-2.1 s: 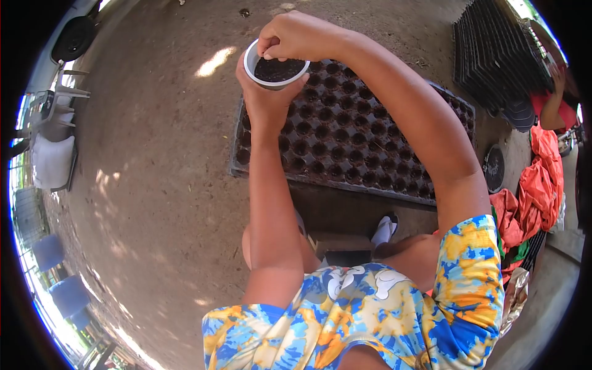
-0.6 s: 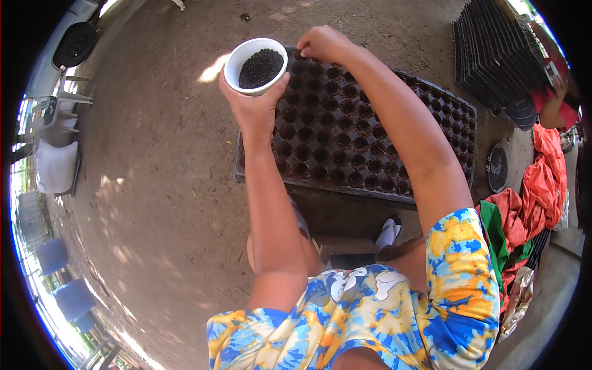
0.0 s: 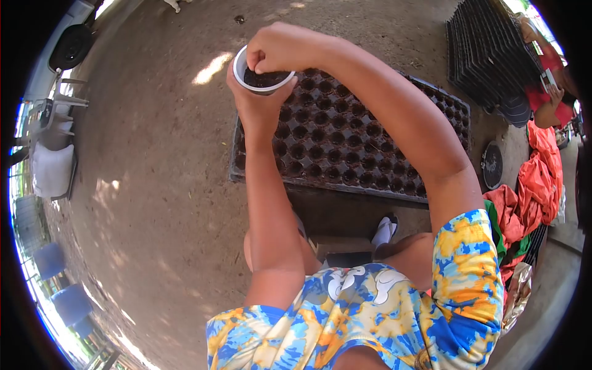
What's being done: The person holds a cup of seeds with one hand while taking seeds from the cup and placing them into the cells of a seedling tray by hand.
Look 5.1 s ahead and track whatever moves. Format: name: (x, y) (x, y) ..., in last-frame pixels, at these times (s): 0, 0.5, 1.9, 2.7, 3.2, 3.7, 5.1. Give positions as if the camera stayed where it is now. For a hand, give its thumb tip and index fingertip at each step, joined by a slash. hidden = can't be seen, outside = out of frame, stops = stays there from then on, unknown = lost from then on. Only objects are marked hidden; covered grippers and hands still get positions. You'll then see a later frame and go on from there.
white plastic cup of black seeds: (264, 70) (248, 69) (247, 68) (245, 69) (267, 72) (245, 68) (246, 111)
left hand: (295, 79)/(243, 56) (280, 74)/(225, 62) (281, 73)/(226, 60) (278, 75)/(224, 62) (302, 81)/(250, 54) (278, 75)/(225, 59) (276, 126)/(229, 92)
right hand: (261, 69)/(255, 65) (291, 61)/(289, 59) (287, 82)/(277, 73) (292, 65)/(286, 62) (264, 71)/(263, 66) (288, 95)/(283, 93) (257, 108)/(251, 108)

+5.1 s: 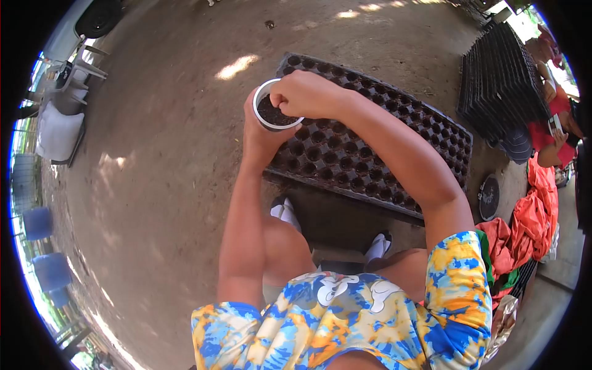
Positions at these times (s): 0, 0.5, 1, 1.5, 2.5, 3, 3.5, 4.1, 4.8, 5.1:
white plastic cup of black seeds: (277, 107) (268, 100) (268, 98) (275, 105) (264, 98) (265, 97) (264, 97) stops
left hand: (300, 126)/(264, 87) (291, 118)/(248, 84) (290, 117)/(248, 83) (305, 123)/(268, 82) (287, 116)/(243, 84) (287, 116)/(244, 84) unknown
right hand: (287, 106)/(281, 106) (306, 132)/(301, 129) (300, 140)/(298, 137) (286, 108)/(284, 105) (301, 145)/(300, 145) (291, 159)/(290, 159) (295, 158)/(291, 157) (282, 158)/(278, 157) (287, 160)/(284, 157) (282, 158)/(282, 157)

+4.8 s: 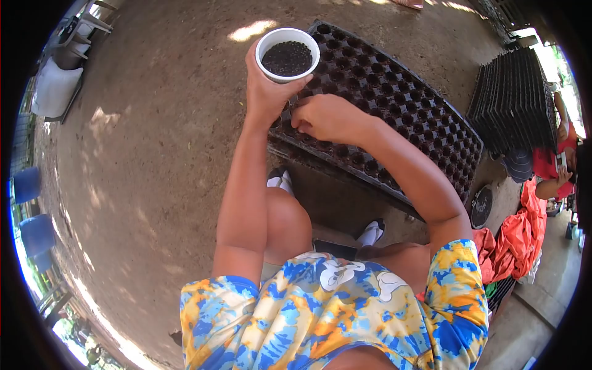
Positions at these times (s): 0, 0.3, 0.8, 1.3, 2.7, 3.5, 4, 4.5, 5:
white plastic cup of black seeds: (288, 55) (289, 55) (289, 56) (287, 62) (252, 51) (245, 52) (255, 51) (255, 52) (276, 58)
left hand: (313, 78)/(267, 39) (313, 77)/(268, 38) (313, 76)/(268, 37) (316, 82)/(276, 37) (282, 67)/(224, 44) (273, 66)/(218, 43) (284, 66)/(230, 39) (285, 65)/(234, 39) (307, 79)/(264, 34)
right hand: (305, 129)/(302, 126) (298, 127)/(298, 126) (302, 92)/(298, 84) (292, 64)/(289, 60) (281, 112)/(279, 109) (284, 104)/(282, 99) (284, 100)/(280, 96) (304, 74)/(299, 72) (280, 59)/(274, 58)

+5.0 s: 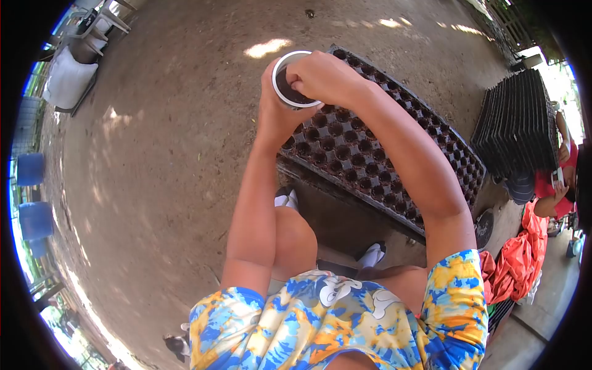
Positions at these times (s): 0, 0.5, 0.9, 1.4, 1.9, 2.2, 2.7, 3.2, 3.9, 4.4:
white plastic cup of black seeds: (296, 82) (281, 76) (282, 77) (299, 83) (278, 77) (280, 76) (291, 76) stops
left hand: (323, 105)/(286, 58) (306, 93)/(260, 61) (308, 95)/(262, 61) (324, 107)/(291, 61) (303, 93)/(259, 63) (307, 92)/(260, 61) (315, 96)/(271, 61) stops
right hand: (299, 84)/(294, 81) (308, 108)/(305, 104) (312, 100)/(307, 97) (300, 91)/(296, 88) (319, 75)/(317, 71) (316, 93)/(313, 89) (317, 93)/(318, 89) (328, 101)/(327, 98) (331, 100)/(326, 96) (337, 108)/(332, 106)

